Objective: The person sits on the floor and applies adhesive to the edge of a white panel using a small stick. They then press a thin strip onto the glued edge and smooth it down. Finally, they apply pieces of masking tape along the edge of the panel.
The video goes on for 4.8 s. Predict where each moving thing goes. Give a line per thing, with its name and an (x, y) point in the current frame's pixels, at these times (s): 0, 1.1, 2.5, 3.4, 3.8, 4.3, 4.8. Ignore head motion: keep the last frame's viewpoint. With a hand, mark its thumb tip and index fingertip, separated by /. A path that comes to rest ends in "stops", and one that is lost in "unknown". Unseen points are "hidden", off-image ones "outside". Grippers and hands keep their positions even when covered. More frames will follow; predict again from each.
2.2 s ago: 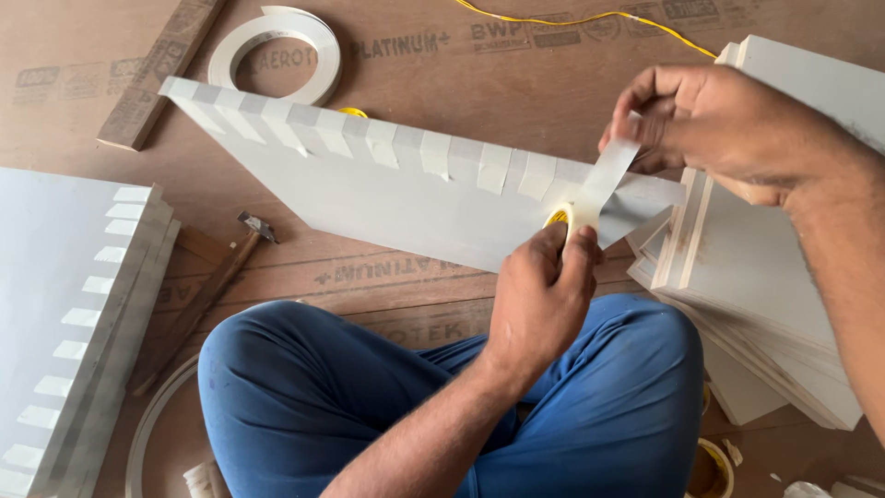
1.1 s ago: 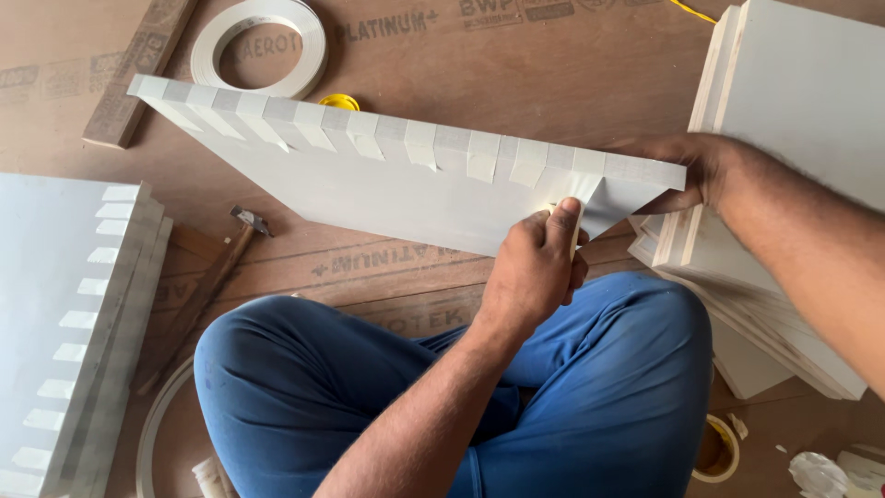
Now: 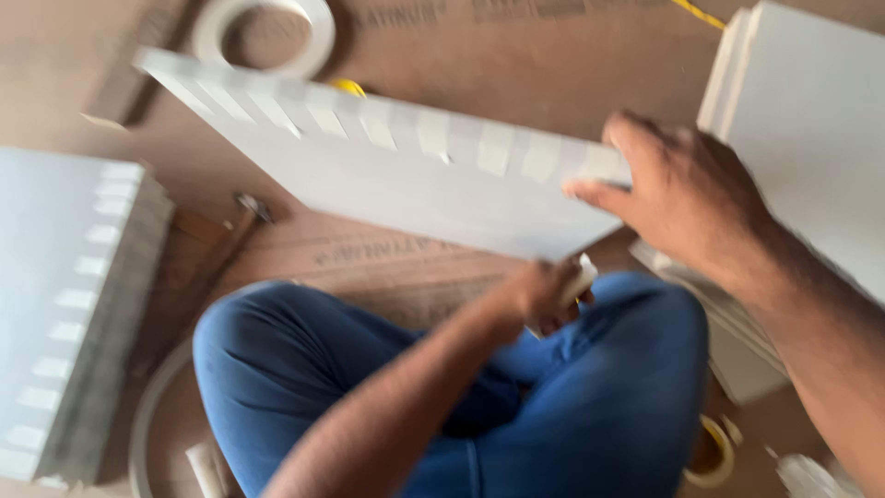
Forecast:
white panel with taped edge: (408, 173) (422, 184) (432, 175) (433, 180) (449, 166) (431, 149) (393, 116)
masking tape roll: (574, 284) (629, 233) (635, 234) (610, 314) (575, 296) (452, 261) (438, 310)
left hand: (582, 257)/(595, 295) (642, 236)/(663, 284) (640, 208)/(645, 266) (601, 276)/(617, 324) (580, 280)/(583, 322) (477, 263)/(472, 279) (472, 309)/(458, 318)
right hand: (576, 194)/(619, 154) (655, 127)/(655, 139) (653, 197)/(658, 177) (618, 200)/(637, 182) (687, 176)/(648, 163) (592, 150)/(586, 144) (467, 28)/(492, 43)

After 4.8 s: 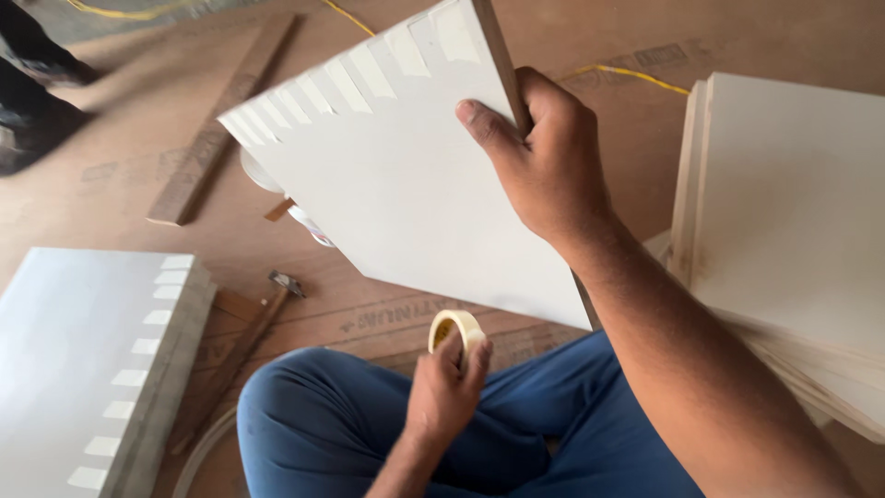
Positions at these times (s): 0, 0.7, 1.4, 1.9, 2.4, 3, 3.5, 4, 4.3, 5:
white panel with taped edge: (415, 173) (400, 164) (439, 190) (477, 192) (475, 190) (488, 202) (494, 220) (508, 235) (485, 253) (130, 181)
masking tape roll: (455, 339) (463, 346) (406, 324) (436, 330) (444, 332) (416, 315) stops
left hand: (486, 342)/(474, 353) (496, 348)/(485, 368) (439, 317)/(430, 333) (464, 339)/(452, 339) (456, 304)/(437, 308) (416, 185)/(371, 119) (344, 209)/(330, 127) (357, 212)/(364, 161) (354, 239)/(370, 208) outside
right hand: (466, 108)/(485, 117) (442, 86)/(463, 95) (565, 140)/(565, 121) (625, 162)/(629, 145) (671, 149)/(639, 146) (657, 154)/(649, 152) (640, 229)/(645, 206) (606, 266)/(618, 248) (573, 283)/(590, 259) (183, 172)/(180, 165)

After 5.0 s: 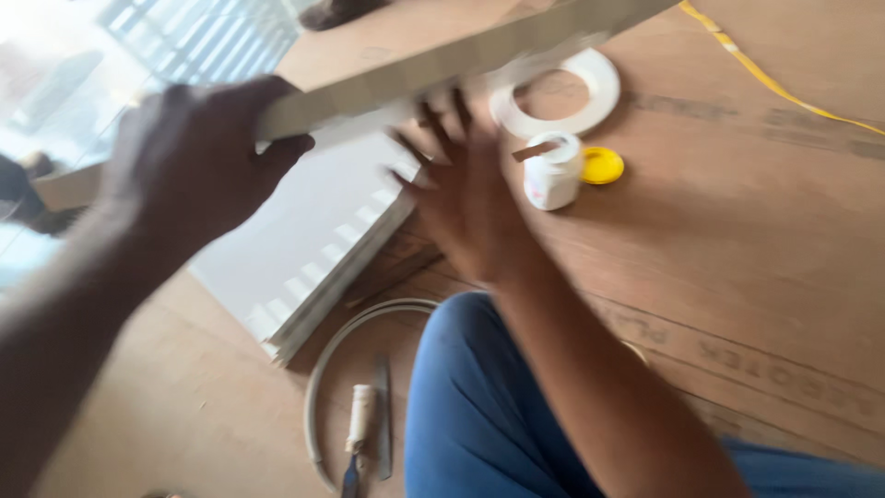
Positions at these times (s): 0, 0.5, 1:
white panel with taped edge: (394, 90) (378, 185) (338, 167)
left hand: (304, 143)/(289, 107) (354, 243)/(358, 219) (362, 248)/(349, 210)
right hand: (489, 114)/(462, 98) (387, 215)/(387, 214) (394, 208)/(410, 232)

